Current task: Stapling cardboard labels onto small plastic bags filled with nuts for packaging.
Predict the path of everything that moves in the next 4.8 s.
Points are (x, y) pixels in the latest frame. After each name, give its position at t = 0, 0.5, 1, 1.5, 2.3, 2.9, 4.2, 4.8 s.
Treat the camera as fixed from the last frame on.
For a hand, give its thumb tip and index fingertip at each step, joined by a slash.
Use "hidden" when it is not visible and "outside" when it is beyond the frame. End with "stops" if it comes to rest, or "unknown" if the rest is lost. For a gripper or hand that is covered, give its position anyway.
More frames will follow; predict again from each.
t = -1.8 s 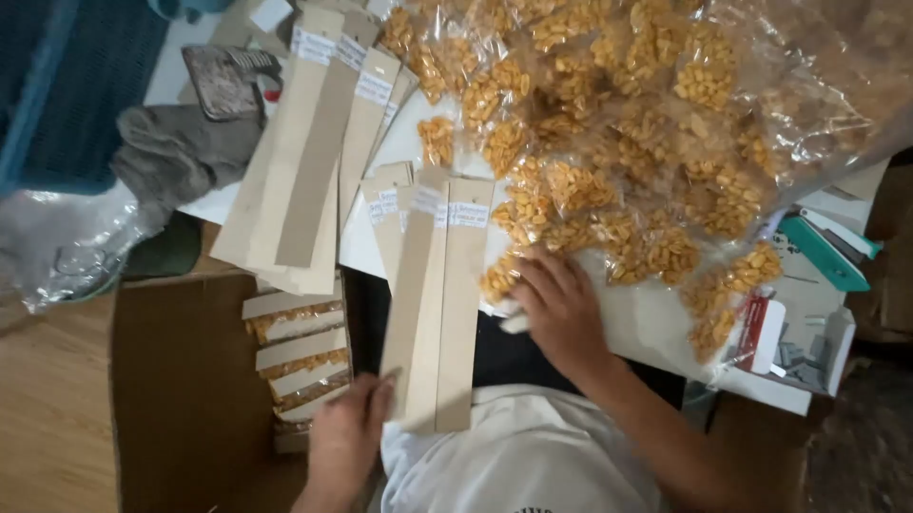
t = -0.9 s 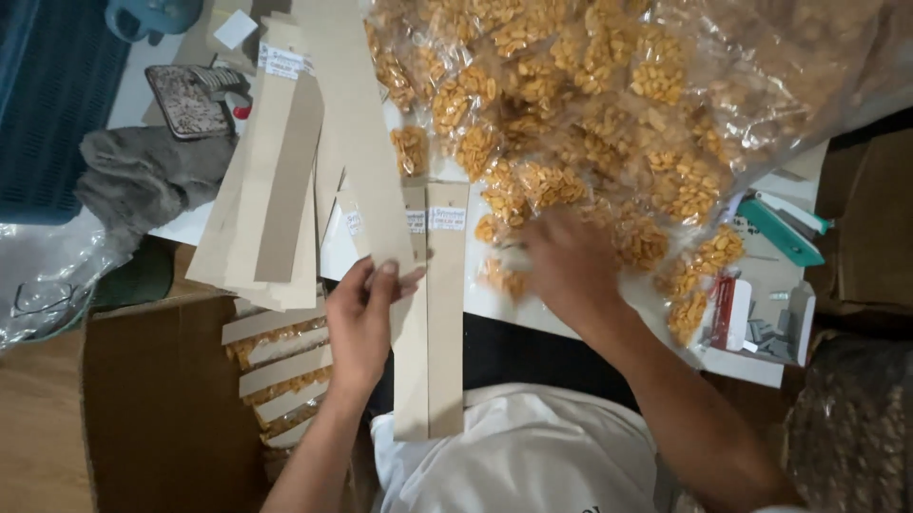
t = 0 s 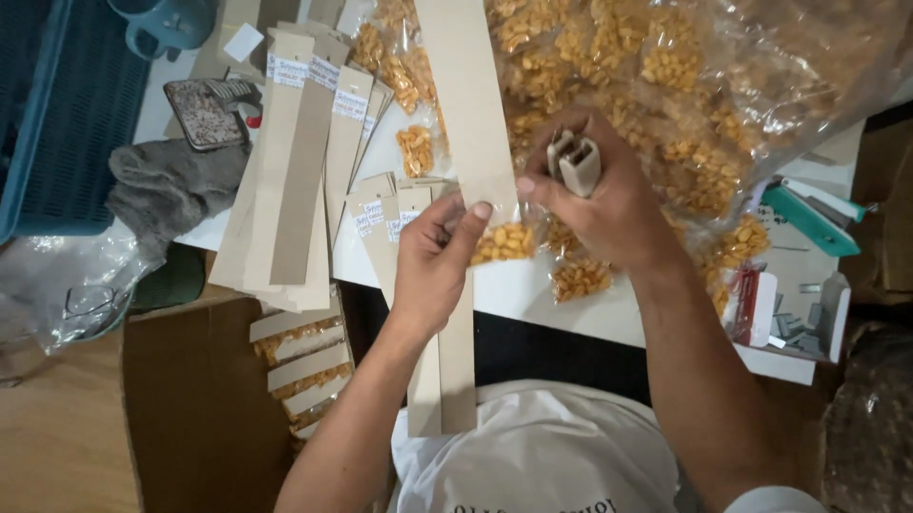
beige stapler: (576, 162) (538, 145) (601, 87) (536, 140) (575, 147) (534, 148) (515, 283) (523, 150)
labeled cardboard strip: (465, 74) (494, 57) (367, 46) (471, 61) (405, 82) (470, 82) (484, 108) (490, 122)
small bag of nuts: (501, 241) (508, 217) (457, 206) hidden hidden hidden hidden hidden
small bag of nuts: hidden hidden (548, 88) (503, 219) (482, 229) hidden hidden hidden
small bag of nuts: hidden hidden hidden hidden hidden hidden (494, 230) (514, 244)
left hand: (486, 198)/(503, 186) (482, 206)/(464, 204) (431, 182)/(445, 175) (465, 156)/(506, 190) (447, 200)/(459, 209) (462, 161)/(498, 178) (478, 193)/(498, 205) (492, 215)/(508, 220)
right hand: (517, 182)/(532, 148) (565, 63)/(500, 49) (591, 102)/(601, 69) (505, 161)/(520, 145) (532, 135)/(553, 121) (504, 171)/(517, 154) (498, 254)/(502, 248) (507, 106)/(488, 140)

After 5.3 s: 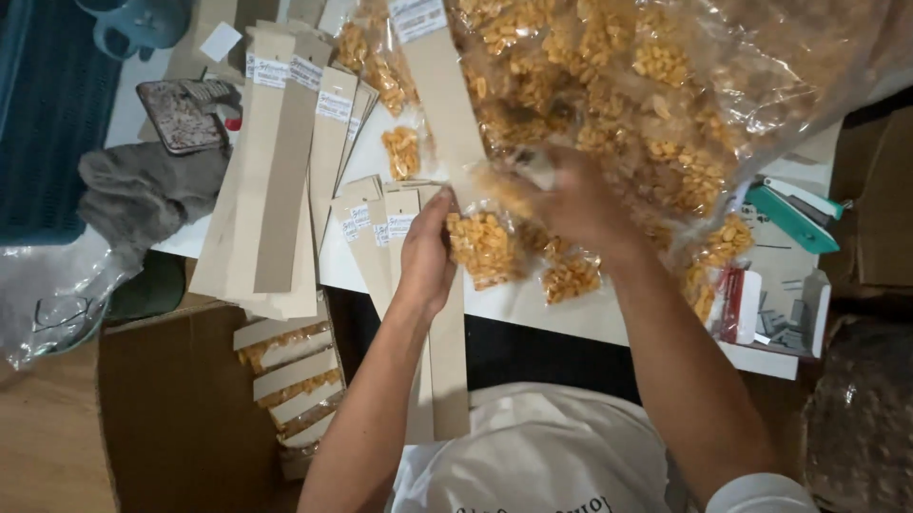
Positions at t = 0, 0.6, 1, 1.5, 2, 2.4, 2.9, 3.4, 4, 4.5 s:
beige stapler: (538, 171) (504, 133) (557, 93) (507, 142) (497, 123) (499, 119) (471, 263) (546, 171) (607, 122) (620, 175)
labeled cardboard strip: (454, 131) (469, 148) (422, 146) (457, 132) (466, 152) (422, 157) (442, 158) (431, 155) (431, 159) (457, 156)
small bag of nuts: (505, 191) (490, 249) (460, 226) hidden hidden hidden hidden hidden hidden hidden
small bag of nuts: hidden hidden hidden (486, 216) (491, 245) (455, 219) hidden hidden hidden hidden
small bag of nuts: hidden hidden hidden hidden hidden (473, 75) (495, 181) (477, 191) (459, 200) (484, 217)
small bag of nuts: hidden hidden hidden hidden hidden hidden hidden hidden (570, 119) (581, 246)
left hand: (450, 191)/(454, 187) (472, 214)/(457, 251) (426, 191)/(438, 185) (458, 171)/(475, 174) (472, 209)/(485, 204) (419, 188)/(412, 179) (456, 182)/(463, 183) (444, 175)/(451, 175) (439, 169)/(450, 182) (447, 179)/(443, 175)
right hand: (494, 187)/(506, 169) (496, 95)/(469, 84) (533, 98)/(557, 67) (473, 176)/(487, 124) (493, 84)/(466, 86) (495, 111)/(496, 83) (449, 241)/(461, 237) (499, 190)/(517, 182) (583, 128)/(610, 112) (514, 186)/(536, 159)

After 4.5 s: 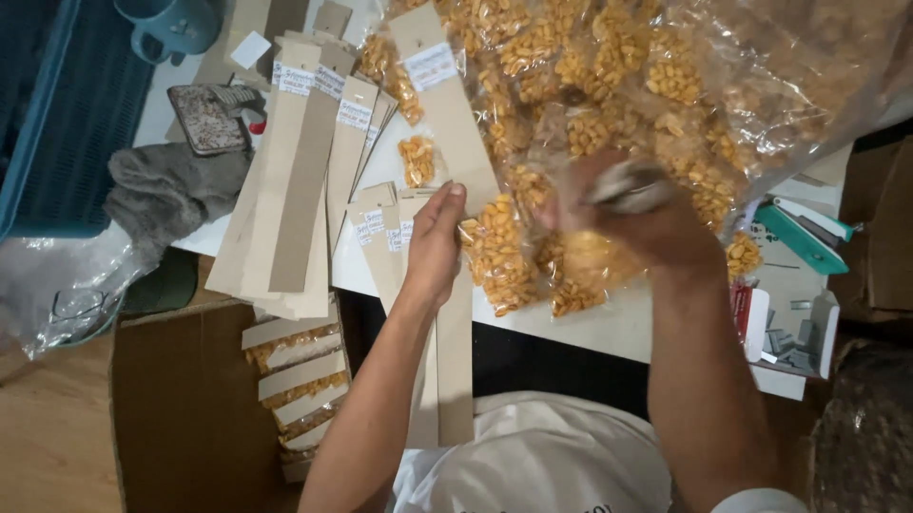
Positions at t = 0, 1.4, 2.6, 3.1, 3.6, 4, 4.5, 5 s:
beige stapler: (628, 188) (547, 159) (487, 121) (500, 118) (517, 146) (517, 119) (544, 85) (516, 143)
labeled cardboard strip: (469, 165) (448, 192) (467, 206) (454, 207) (479, 211) (490, 227) (471, 221) (486, 220)
small bag of nuts: (588, 256) (468, 230) hidden hidden hidden hidden hidden hidden
left hand: (459, 188)/(455, 184) (429, 196)/(425, 189) (443, 209)/(468, 217) (431, 198)/(426, 186) (434, 162)/(479, 162) (464, 191)/(467, 224) (446, 192)/(444, 187) (437, 175)/(472, 166)
right hand: (525, 196)/(546, 171) (551, 177)/(564, 146) (459, 129)/(489, 104) (508, 141)/(515, 109) (500, 171)/(503, 159) (501, 81)/(462, 118) (563, 76)/(555, 68) (493, 173)/(501, 172)

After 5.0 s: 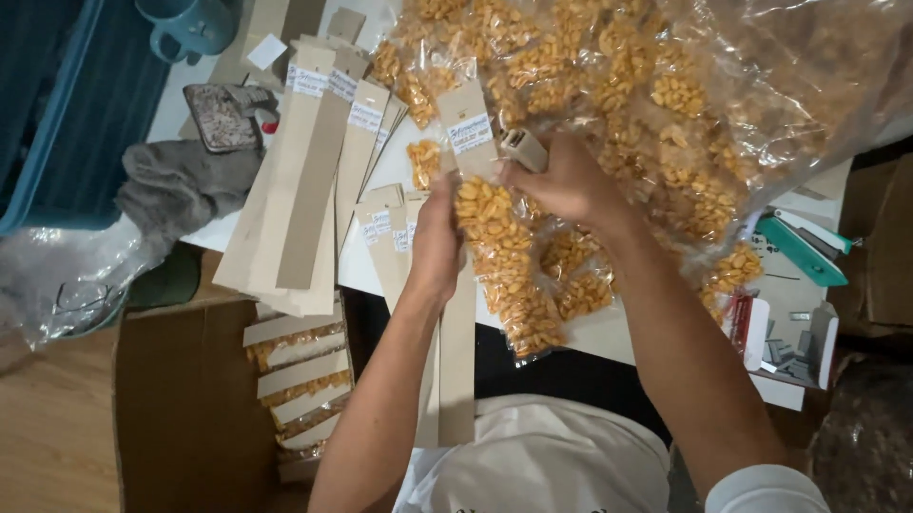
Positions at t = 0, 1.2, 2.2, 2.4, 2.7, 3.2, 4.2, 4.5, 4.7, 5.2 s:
beige stapler: (525, 148) (554, 365) (537, 304) (571, 288) (622, 265) (616, 269) (634, 89) (565, 203) (611, 165) (586, 183)
labeled cardboard strip: (494, 222) (471, 215) (500, 233) (478, 288) (110, 466) (279, 326) hidden hidden hidden hidden
labeled cardboard strip: hidden hidden hidden hidden (420, 339) (420, 339) (424, 329) (360, 281) (331, 220) (363, 159)
small bag of nuts: (484, 202) (461, 183) (495, 202) (485, 300) (111, 475) hidden hidden hidden hidden hidden
left hand: (448, 177)/(481, 170) (436, 165)/(448, 160) (460, 202)/(464, 188) (434, 270)/(467, 262) (50, 476)/(87, 432) (357, 333)/(368, 319) (413, 394)/(398, 393) (378, 350)/(372, 354) (369, 307)/(359, 293) (398, 278)/(402, 271)
right hand: (501, 177)/(509, 176) (567, 346)/(536, 321) (536, 319)/(527, 283) (650, 228)/(635, 238) (605, 258)/(625, 251) (601, 259)/(616, 241) (611, 99)/(617, 90) (595, 199)/(581, 183) (599, 172)/(611, 145) (563, 188)/(586, 172)

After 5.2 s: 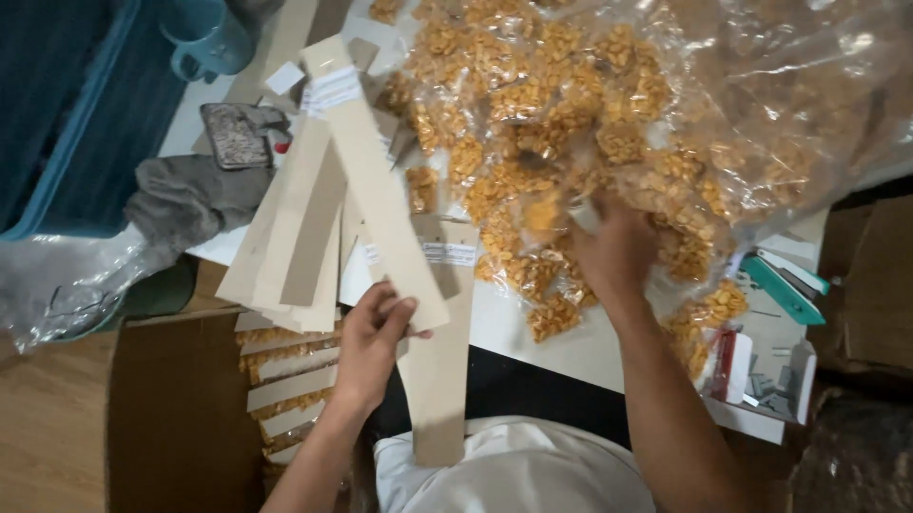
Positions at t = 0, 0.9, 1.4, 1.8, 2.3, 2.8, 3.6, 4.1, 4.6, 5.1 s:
beige stapler: (585, 215) (564, 206) (576, 171) (505, 199) (577, 171) (568, 215) (514, 199) (513, 182) (546, 219) (550, 202)
labeled cardboard strip: (375, 185) (457, 123) (466, 112) (485, 133) (400, 121) (396, 116) (460, 126) (473, 126) (431, 155) (486, 131)
small bag of nuts: (545, 214) (491, 269) (496, 255) (475, 253) (456, 251) (454, 250) hidden hidden hidden hidden
small bag of nuts: hidden hidden hidden hidden hidden hidden (480, 255) (488, 258) (475, 274) hidden
small bag of nuts: hidden hidden hidden hidden hidden hidden hidden hidden (515, 230) (515, 266)
left hand: (402, 300)/(406, 293) (481, 230)/(487, 200) (474, 228)/(483, 219) (475, 259)/(458, 247) (430, 225)/(440, 238) (431, 225)/(442, 232) (466, 218)/(484, 225) (477, 244)/(494, 244) (455, 241)/(456, 238) (499, 228)/(507, 230)
right hand: (564, 220)/(585, 204) (515, 221)/(527, 179) (532, 182)/(525, 184) (506, 160)/(473, 183) (553, 188)/(564, 161) (565, 235)/(564, 181) (480, 223)/(499, 187) (525, 134)/(487, 134) (522, 235)/(541, 219) (509, 212)/(521, 198)

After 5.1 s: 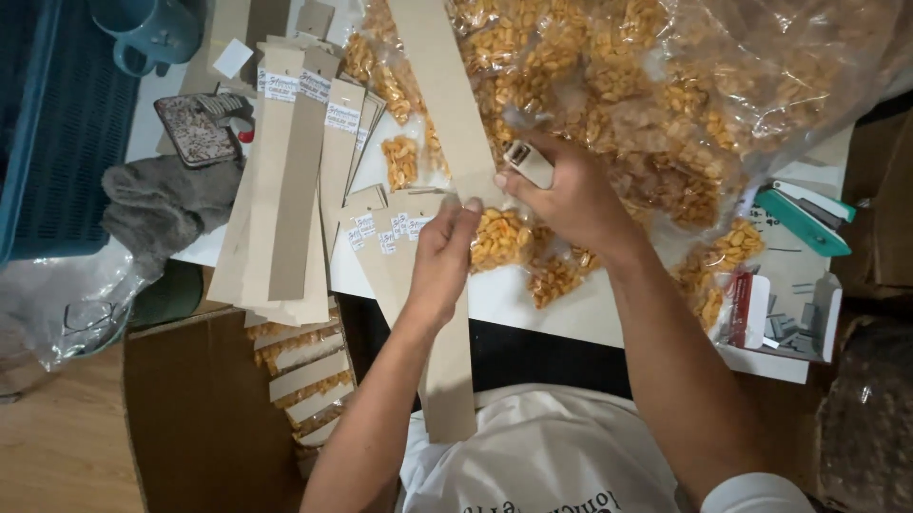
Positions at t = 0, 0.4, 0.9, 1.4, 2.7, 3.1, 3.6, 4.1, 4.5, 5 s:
beige stapler: (529, 164) (546, 134) (661, 103) (589, 133) (580, 137) (575, 121) (638, 71) (550, 116) (576, 99) (647, 49)
labeled cardboard strip: (447, 93) (510, 79) (485, 102) (518, 93) (522, 101) (536, 124) (470, 127) (507, 119) (531, 134) (496, 133)
small bag of nuts: (499, 238) (527, 236) (530, 224) hidden hidden hidden hidden hidden hidden hidden
small bag of nuts: hidden hidden hidden hidden (545, 208) (553, 229) (507, 213) hidden hidden hidden
small bag of nuts: hidden hidden hidden hidden hidden hidden (570, 68) (539, 217) (548, 223) (526, 199)
left hand: (475, 200)/(488, 199) (509, 212)/(503, 229) (510, 185)/(499, 176) (537, 175)/(526, 174) (524, 180)/(525, 175) (538, 202)/(548, 216) (477, 180)/(468, 173) (517, 177)/(531, 190) (536, 194)/(534, 192) (496, 167)/(499, 160)
right hand: (485, 180)/(498, 162) (565, 82)/(541, 134) (631, 133)/(654, 101) (554, 152)/(570, 131) (545, 158)/(566, 138) (585, 70)/(547, 125) (591, 100)/(606, 76) (523, 123)/(542, 109) (563, 57)/(521, 97) (618, 67)/(647, 42)

